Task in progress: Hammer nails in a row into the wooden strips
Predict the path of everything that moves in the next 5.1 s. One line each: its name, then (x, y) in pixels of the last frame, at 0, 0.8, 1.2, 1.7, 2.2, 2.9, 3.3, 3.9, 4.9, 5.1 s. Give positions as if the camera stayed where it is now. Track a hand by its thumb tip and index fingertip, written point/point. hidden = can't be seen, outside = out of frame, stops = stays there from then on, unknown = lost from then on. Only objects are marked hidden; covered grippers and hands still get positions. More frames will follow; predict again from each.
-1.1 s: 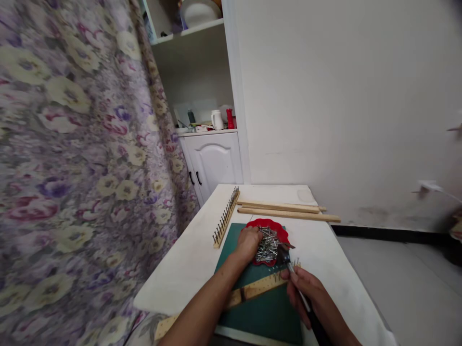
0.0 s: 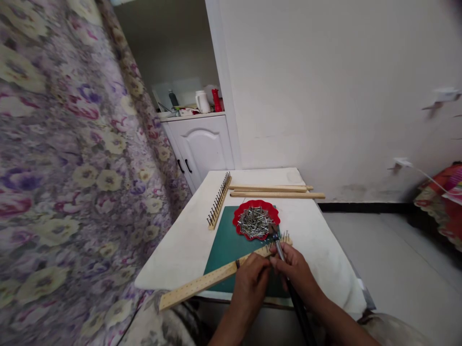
claw hammer with black handle: (288, 275) (293, 272) (293, 272) (286, 278) (288, 273) (285, 277) (287, 275) (303, 261) (295, 258) (292, 259)
wooden strip with marked holes and some nails: (228, 270) (228, 270) (228, 270) (228, 269) (227, 268) (226, 267) (225, 267) (227, 267) (237, 259) (237, 259)
steel nail: (269, 260) (261, 249) (263, 250) (262, 252) (263, 252) (262, 253) (262, 253) hidden hidden hidden
left hand: (267, 267)/(272, 273) (261, 249)/(262, 252) (261, 251)/(263, 253) (262, 252)/(264, 256) (261, 252)/(263, 256) (261, 252)/(262, 258) (261, 252)/(263, 257) (249, 267)/(253, 257) (243, 220)/(245, 222) (237, 222)/(239, 226)
right hand: (271, 257)/(273, 252) (277, 250)/(277, 250) (278, 250)/(277, 252) (272, 255)/(270, 264) (276, 253)/(271, 260) (273, 254)/(267, 263) (275, 253)/(268, 261) (292, 237)/(283, 242) (286, 236)/(278, 242) (281, 239)/(277, 243)

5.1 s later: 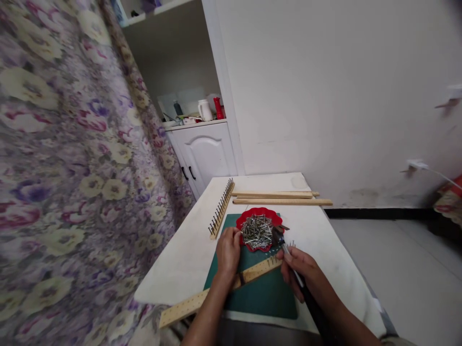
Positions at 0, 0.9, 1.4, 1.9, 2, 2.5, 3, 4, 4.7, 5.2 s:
claw hammer with black handle: (297, 277) (297, 282) (300, 284) (299, 284) (298, 284) (298, 285) (287, 289) (289, 288) (287, 290) (297, 280)
wooden strip with marked holes and some nails: (235, 281) (235, 281) (235, 281) (235, 281) (235, 281) (235, 281) (225, 284) (225, 284) (227, 286) (232, 284)
steel nail: (240, 234) (272, 266) (254, 261) (261, 259) (261, 259) (262, 259) (263, 261) (264, 260) (264, 261) hidden
left hand: (239, 232)/(241, 236) (270, 270)/(273, 270) (256, 263)/(256, 264) (260, 258)/(261, 261) (260, 258)/(261, 261) (261, 259)/(264, 261) (262, 260)/(264, 264) (262, 261)/(265, 264) (262, 262)/(264, 265) (246, 250)/(251, 249)
right hand: (285, 253)/(280, 257) (280, 260)/(281, 254) (284, 259)/(284, 257) (281, 260)/(283, 258) (281, 261)/(283, 259) (280, 263)/(280, 263) (271, 264)/(267, 271) (274, 263)/(269, 268) (271, 264)/(268, 270) (284, 253)/(278, 258)

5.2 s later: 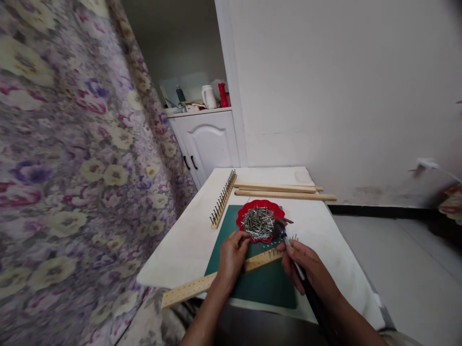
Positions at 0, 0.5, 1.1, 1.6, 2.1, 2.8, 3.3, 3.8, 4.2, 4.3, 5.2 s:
claw hammer with black handle: (300, 272) (301, 271) (302, 275) (304, 277) (303, 277) (293, 286) (292, 288) (300, 282) (299, 284) (296, 287) (304, 280)
steel nail: hidden hidden (254, 235) (264, 253) stops
right hand: (288, 244)/(281, 249) (288, 244)/(281, 249) (288, 247)/(282, 252) (290, 248)/(284, 254) (289, 250)/(283, 255) (277, 262)/(271, 267) (276, 261)/(272, 268) (285, 255)/(279, 262) (282, 258)/(278, 264) (280, 259)/(275, 265) (288, 252)/(280, 257)

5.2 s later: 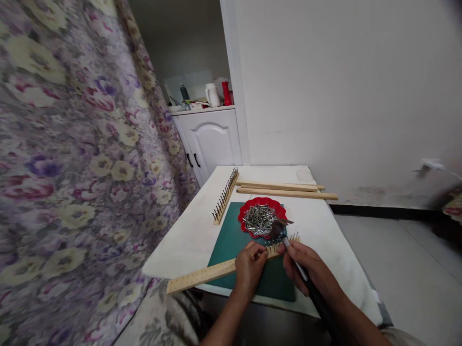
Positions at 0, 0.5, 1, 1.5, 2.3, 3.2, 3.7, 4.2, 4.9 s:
claw hammer with black handle: (302, 273) (311, 267) (317, 260) (310, 261) (307, 259) (301, 266) (302, 266) (300, 268) (284, 273)
steel nail: hidden hidden hidden hidden (255, 210) (276, 242) (263, 243) (264, 245) (261, 247)
left hand: (265, 253)/(268, 256) (261, 258)/(262, 253) (255, 263)/(259, 253) (253, 231)/(257, 229) (255, 211)/(258, 214) (273, 241)/(272, 243) (262, 244)/(264, 247) (262, 245)/(265, 249) (261, 248)/(263, 254)
right hand: (288, 246)/(280, 251) (299, 239)/(289, 243) (306, 234)/(295, 236) (298, 235)/(289, 238) (295, 233)/(289, 238) (285, 243)/(286, 240) (286, 244)/(286, 244) (284, 246)/(284, 246) (269, 250)/(267, 258)

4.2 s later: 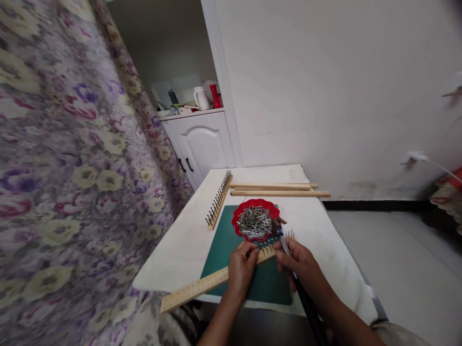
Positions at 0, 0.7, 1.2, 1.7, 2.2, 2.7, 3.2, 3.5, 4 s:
claw hammer with black handle: (293, 271) (277, 278) (275, 280) (291, 269) (292, 267) stops
left hand: (257, 250)/(260, 253) (256, 252)/(258, 258) (255, 253)/(258, 258) (255, 253)/(259, 252) (241, 228)/(245, 229) (248, 222)/(249, 226) (251, 218)/(254, 220) (255, 214)/(255, 218) (253, 222)/(256, 223)
right hand: (276, 250)/(277, 250) (261, 255)/(260, 263) (261, 257)/(259, 264) (277, 243)/(273, 248) (279, 242)/(273, 247) (281, 242)/(276, 248) (281, 242)/(277, 248) (280, 243)/(278, 249) (278, 240)/(276, 247)

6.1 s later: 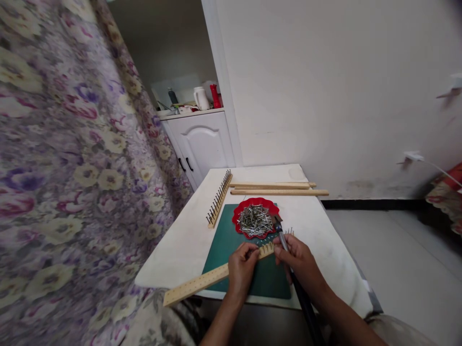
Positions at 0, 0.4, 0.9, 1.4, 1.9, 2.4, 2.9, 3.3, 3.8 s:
claw hammer with black handle: (291, 269) (290, 270) (289, 270) (283, 278) (284, 279) (296, 270) (312, 254) (303, 254) (298, 252)
wooden strip with marked holes and some nails: (227, 270) (227, 270) (227, 270) (227, 269) (228, 270) (230, 269) (233, 270) (236, 266) (236, 266)
left hand: (258, 250)/(259, 254) (257, 250)/(259, 254) (258, 252)/(260, 254) (257, 253)/(259, 257) (257, 254)/(259, 259) (254, 257)/(257, 255) (244, 270)/(249, 259) (241, 237)/(246, 234) (248, 210)/(250, 215)
right hand: (275, 246)/(276, 244) (272, 249)/(274, 247) (271, 250)/(272, 249) (264, 264)/(265, 264) (263, 266)/(264, 266) (278, 251)/(275, 250) (297, 232)/(291, 230) (289, 234)/(285, 234) (284, 232)/(282, 234)

